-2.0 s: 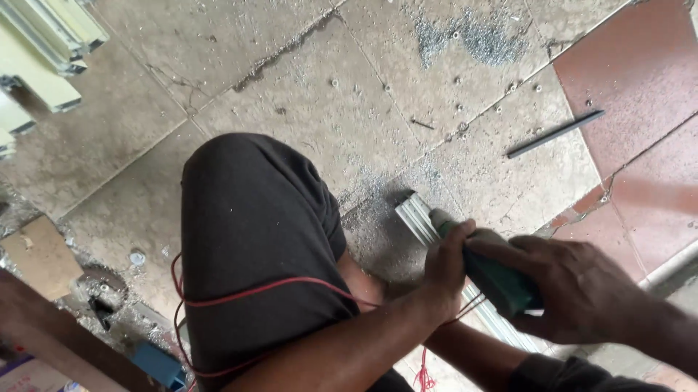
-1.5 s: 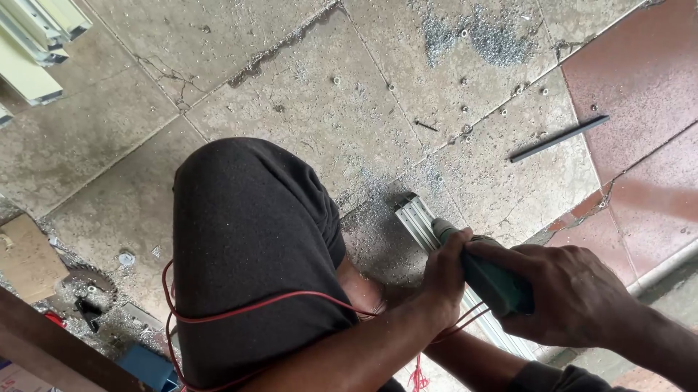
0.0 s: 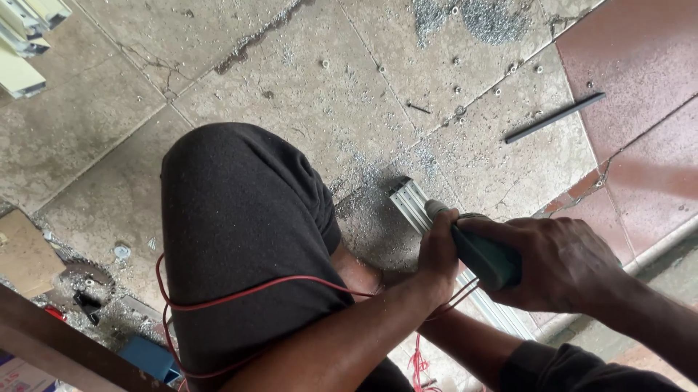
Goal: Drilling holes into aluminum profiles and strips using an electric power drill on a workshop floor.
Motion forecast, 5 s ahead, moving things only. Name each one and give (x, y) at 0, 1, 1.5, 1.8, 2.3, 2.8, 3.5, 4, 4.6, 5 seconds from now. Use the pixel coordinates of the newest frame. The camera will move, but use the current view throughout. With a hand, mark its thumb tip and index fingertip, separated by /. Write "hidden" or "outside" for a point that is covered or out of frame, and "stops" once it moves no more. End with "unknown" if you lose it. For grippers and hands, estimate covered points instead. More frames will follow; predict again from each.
green electric drill: (482, 253) (483, 241) (480, 237) (484, 245) (478, 243) (476, 255) (481, 261) (489, 268) (472, 256) (473, 255)
left hand: (448, 213)/(468, 220) (446, 205)/(465, 224) (443, 205)/(464, 226) (447, 209)/(469, 231) (442, 207)/(460, 228) (438, 216)/(461, 228) (444, 222)/(468, 232) (434, 222)/(454, 228) (435, 220)/(461, 224) (437, 217)/(460, 227)
right hand: (488, 290)/(462, 220) (487, 283)/(463, 218) (481, 277)/(459, 214) (486, 283)/(466, 216) (482, 278)/(458, 213) (483, 296)/(452, 226) (492, 297)/(460, 229) (494, 298)/(459, 229) (487, 292)/(448, 224) (477, 286)/(449, 218)

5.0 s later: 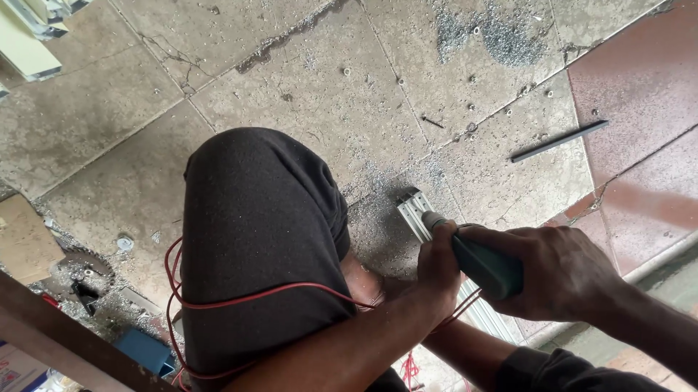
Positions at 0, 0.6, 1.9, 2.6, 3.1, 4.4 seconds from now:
green electric drill: (482, 261) (486, 272) (474, 276) (474, 270) (470, 266) (475, 270)
left hand: (447, 221)/(468, 233) (440, 228)/(461, 233) (439, 236)/(463, 231) (438, 230)/(464, 226) (430, 229)/(455, 229) (437, 230)/(456, 237)
right hand: (486, 292)/(462, 223) (498, 305)/(464, 230) (489, 310)/(458, 246) (488, 307)/(457, 245) (486, 311)/(456, 246) (485, 303)/(454, 234)

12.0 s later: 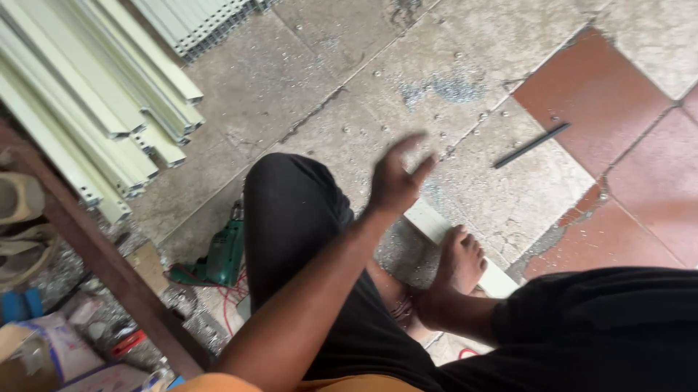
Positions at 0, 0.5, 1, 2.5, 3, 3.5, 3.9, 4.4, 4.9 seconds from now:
green electric drill: (221, 257) (240, 259) (172, 164) (452, 217) (454, 225) (458, 225) (453, 215) (446, 212) (449, 221)
left hand: (430, 159)/(419, 136) (264, 248)/(235, 234) (174, 115)/(217, 121) (423, 194)/(442, 203) (425, 199)/(445, 210) (425, 199)/(444, 207) (418, 194)/(439, 206) stops

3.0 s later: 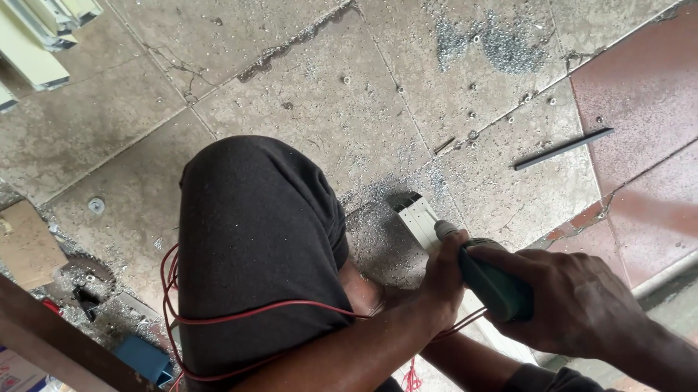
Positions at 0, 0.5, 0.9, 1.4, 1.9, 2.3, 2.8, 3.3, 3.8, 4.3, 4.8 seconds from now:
green electric drill: (492, 280) (495, 278) (495, 270) (489, 265) (488, 276) (486, 266) (492, 280) (486, 278) (479, 283) (480, 278) (484, 286)
left hand: (460, 233)/(479, 247) (459, 230)/(476, 238) (454, 226)/(473, 239) (453, 224)/(468, 246) (452, 229)/(469, 246) (451, 226)/(466, 250) (445, 230)/(463, 247) (443, 235)/(465, 242) (441, 236)/(463, 243) (441, 236)/(467, 241) (445, 240)/(463, 242)
right hand: (492, 312)/(473, 248) (498, 313)/(477, 243) (493, 310)/(476, 239) (489, 306)/(468, 238) (493, 311)/(470, 243) (496, 306)/(468, 236) (496, 315)/(469, 245) (489, 315)/(462, 242) (486, 309)/(460, 244) (495, 318)/(456, 245) (491, 320)/(461, 249)

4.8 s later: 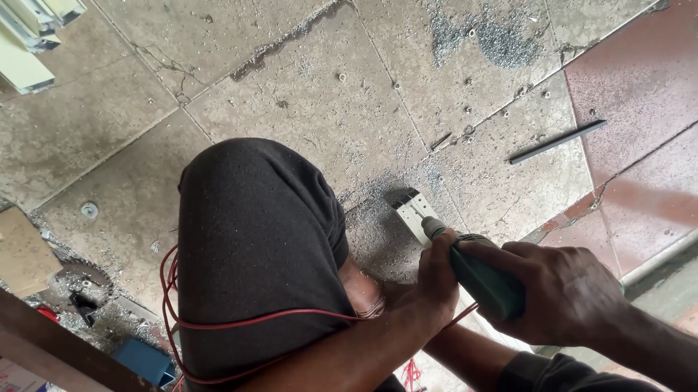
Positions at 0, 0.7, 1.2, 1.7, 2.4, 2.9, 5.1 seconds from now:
green electric drill: (485, 278) (482, 285) (477, 276) (481, 283) (478, 271) (473, 263) (118, 264)
left hand: (446, 232)/(464, 233) (439, 235)/(460, 232) (439, 232)/(460, 232) (441, 240)/(460, 231) (437, 228)/(463, 233) (434, 221)/(462, 225) (169, 248)/(80, 219)
right hand: (494, 313)/(463, 241) (503, 319)/(460, 244) (493, 312)/(456, 243) (494, 317)/(457, 248) (492, 309)/(455, 234) (485, 300)/(449, 230) unknown

